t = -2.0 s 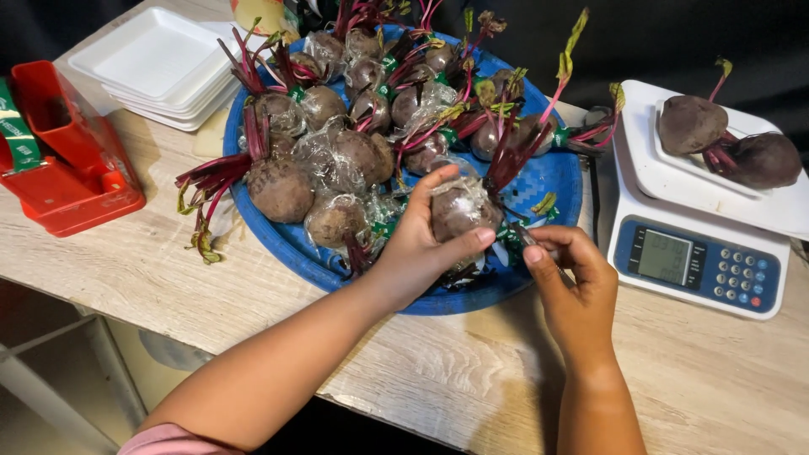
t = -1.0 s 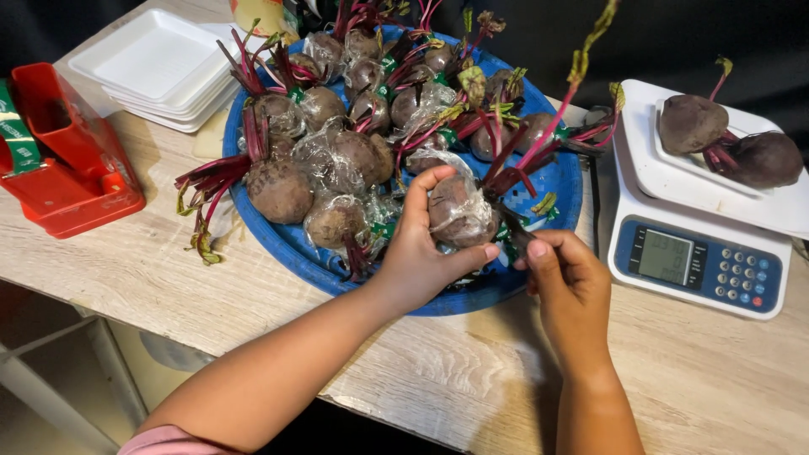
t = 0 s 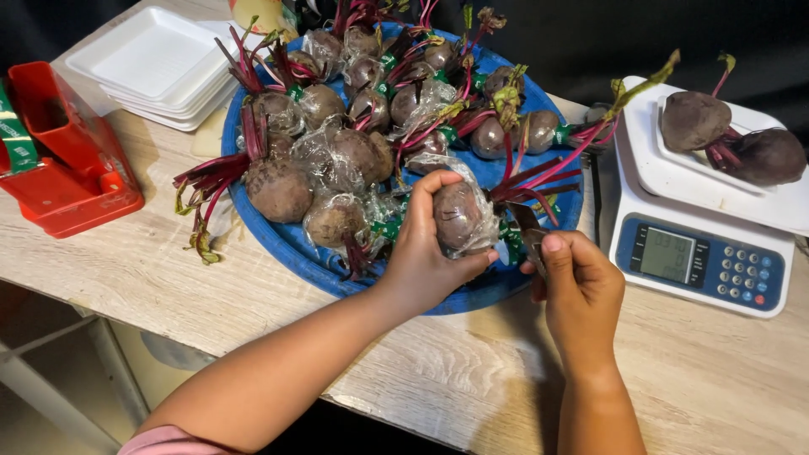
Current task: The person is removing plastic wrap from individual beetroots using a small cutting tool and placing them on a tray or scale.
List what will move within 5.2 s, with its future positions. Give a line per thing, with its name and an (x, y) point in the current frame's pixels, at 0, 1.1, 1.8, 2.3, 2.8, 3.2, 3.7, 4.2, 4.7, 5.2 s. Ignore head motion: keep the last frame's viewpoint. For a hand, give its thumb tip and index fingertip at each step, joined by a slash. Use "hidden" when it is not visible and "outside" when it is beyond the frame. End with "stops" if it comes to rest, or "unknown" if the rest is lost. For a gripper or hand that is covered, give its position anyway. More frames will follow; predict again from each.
beetroot in loose plastic wrap: (461, 216) (473, 228) (461, 208) (449, 204) (439, 198) (448, 207) (445, 203) (448, 207) (454, 213) (460, 216)
green-tipped utility knife: (536, 249) (530, 264) (552, 257) (545, 253) (564, 260) (556, 260) (547, 265) stops
left hand: (497, 258)/(458, 182) (494, 268)/(472, 190) (490, 254)/(451, 175) (460, 229)/(442, 178) (476, 230)/(430, 163) (461, 237)/(439, 179) (484, 241)/(437, 167) (487, 252)/(453, 174) (492, 255)/(460, 182) (491, 255)/(459, 184)
right hand: (549, 233)/(530, 253) (539, 237)/(520, 273) (569, 234)/(549, 258) (523, 246)/(543, 235) (528, 240)/(555, 236) (519, 246)/(546, 235) (513, 251)/(535, 241) (513, 257)/(532, 245) (520, 251)/(535, 242) (519, 248)/(536, 241)

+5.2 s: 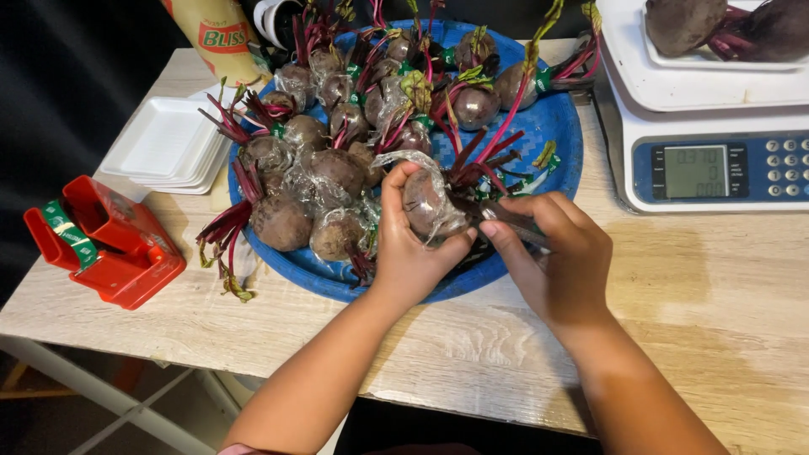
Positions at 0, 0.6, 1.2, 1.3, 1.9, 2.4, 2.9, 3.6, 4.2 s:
beetroot in loose plastic wrap: (431, 202) (446, 209) (437, 206) (438, 208) (421, 196) (429, 206) (447, 216) (438, 208) (442, 202)
green-tipped utility knife: (521, 225) (526, 228) (548, 215) (560, 214) (562, 198) (566, 184) (576, 177) (541, 241) (529, 255)
left hand: (472, 231)/(420, 172) (487, 242)/(437, 175) (459, 229)/(431, 174) (448, 230)/(443, 184) (378, 185)/(456, 183) (416, 210)/(448, 182) (476, 246)/(437, 186) (460, 227)/(420, 183) (458, 232)/(429, 187)
right hand: (488, 218)/(502, 207) (485, 217)/(505, 209) (513, 205)/(521, 196) (525, 201)/(529, 192) (557, 185)/(553, 190) (572, 183)/(572, 182) (583, 183)/(584, 175) (548, 198)/(520, 175) (525, 205)/(507, 186)

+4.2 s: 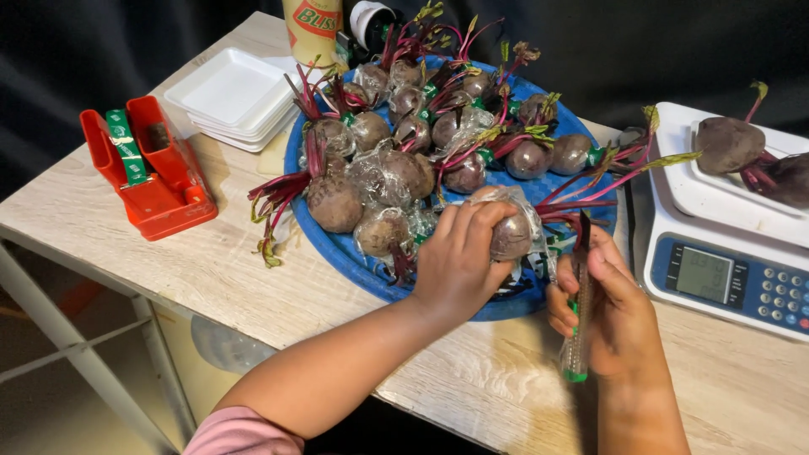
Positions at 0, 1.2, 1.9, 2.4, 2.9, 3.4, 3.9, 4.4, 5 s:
beetroot in loose plastic wrap: (506, 229) (517, 243) (504, 225) (357, 110) (321, 110) (361, 125) stops
green-tipped utility knife: (579, 298) (564, 312) (575, 313) (629, 262) (618, 265) (652, 272) (663, 272) (623, 263) (620, 259)
wrapped beetroot with long leafy stems: (570, 153) (570, 153) (570, 153) (570, 153) (570, 153) (570, 153) (570, 153) (561, 151) (610, 86)
strip of green tape: (595, 155) (595, 155) (595, 155) (595, 155) (595, 155) (595, 155) (595, 155) (580, 160) (620, 62)
left hand: (507, 260)/(509, 212) (514, 259)/(522, 215) (527, 249)/(494, 201) (396, 150)/(337, 60) (354, 122)/(305, 75) (377, 127)/(294, 42) (569, 163)/(584, 119) (561, 167)/(574, 140) (634, 107)/(604, 70)
right hand: (591, 254)/(573, 233) (580, 251)/(578, 241) (577, 246)/(573, 241) (613, 249)/(656, 225) (605, 257)/(647, 239) (648, 253)/(689, 244) (643, 249)/(675, 249) (610, 245)/(637, 242) (611, 243)/(622, 236)

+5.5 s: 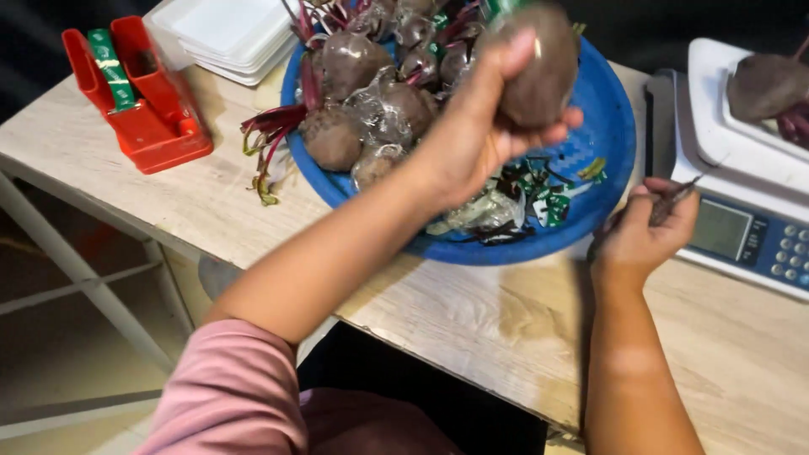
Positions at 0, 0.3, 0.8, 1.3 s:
green-tipped utility knife: (655, 211) (617, 218) (569, 192) (518, 182)
wrapped beetroot with long leafy stems: (536, 66) (483, 150) (477, 179) (441, 170)
strip of green tape: (503, 6) (489, 111) (483, 144) (462, 125)
left hand: (530, 47)/(549, 44) (503, 161)/(496, 134) (478, 189)/(459, 146) (419, 132)/(476, 155)
right hand: (644, 192)/(647, 191) (599, 205)/(600, 203) (562, 179)/(556, 161) (503, 187)/(504, 155)

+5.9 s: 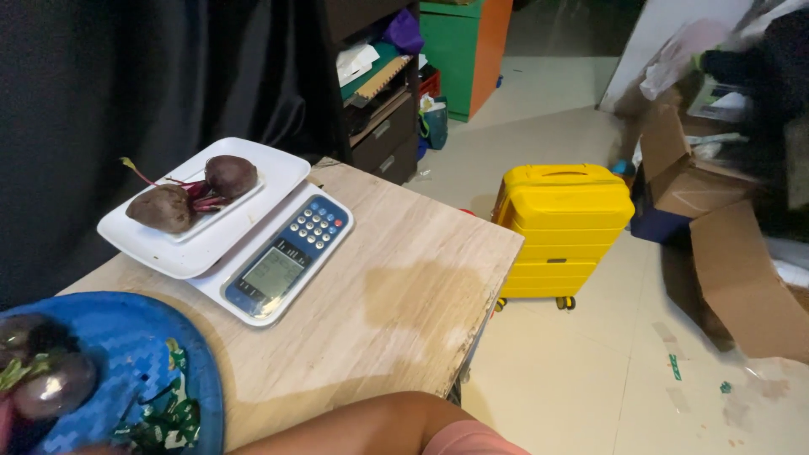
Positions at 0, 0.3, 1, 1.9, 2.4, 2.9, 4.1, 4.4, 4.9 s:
green-tipped utility knife: hidden outside (87, 438) (52, 433) (159, 322) outside (126, 434) (131, 339) (167, 299)

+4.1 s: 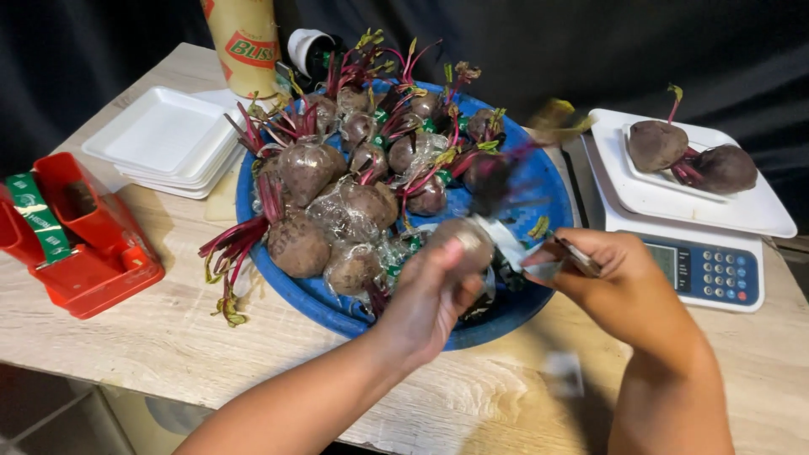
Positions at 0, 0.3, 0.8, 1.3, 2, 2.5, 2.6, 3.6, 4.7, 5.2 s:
green-tipped utility knife: (579, 259) (620, 213) (644, 212) (592, 229) (665, 224) (572, 256) (574, 253) (587, 253) (544, 265) (547, 265)
wrapped beetroot with long leafy stems: (459, 250) (461, 240) (464, 237) (473, 244) (473, 250) (487, 258) (489, 259) (468, 236) (474, 256) (466, 261)
strip of green tape: (506, 244) (555, 206) (602, 198) (570, 236) (554, 239) stops
left hand: (452, 237)/(460, 230) (464, 247)/(458, 223) (470, 252)/(447, 211) (477, 258)/(457, 217) (499, 275)/(457, 217) (511, 287)/(460, 229) (510, 289)/(462, 231) (485, 250)/(457, 210) (454, 237)/(464, 222) (470, 245)/(463, 245)
right hand: (537, 277)/(525, 266) (574, 224)/(574, 207) (600, 207)/(611, 219) (565, 233)/(575, 238) (632, 206)/(646, 200) (546, 236)/(555, 248) (538, 235)/(550, 244) (553, 230)/(563, 220) (532, 279)/(534, 257) (541, 286)/(541, 255)

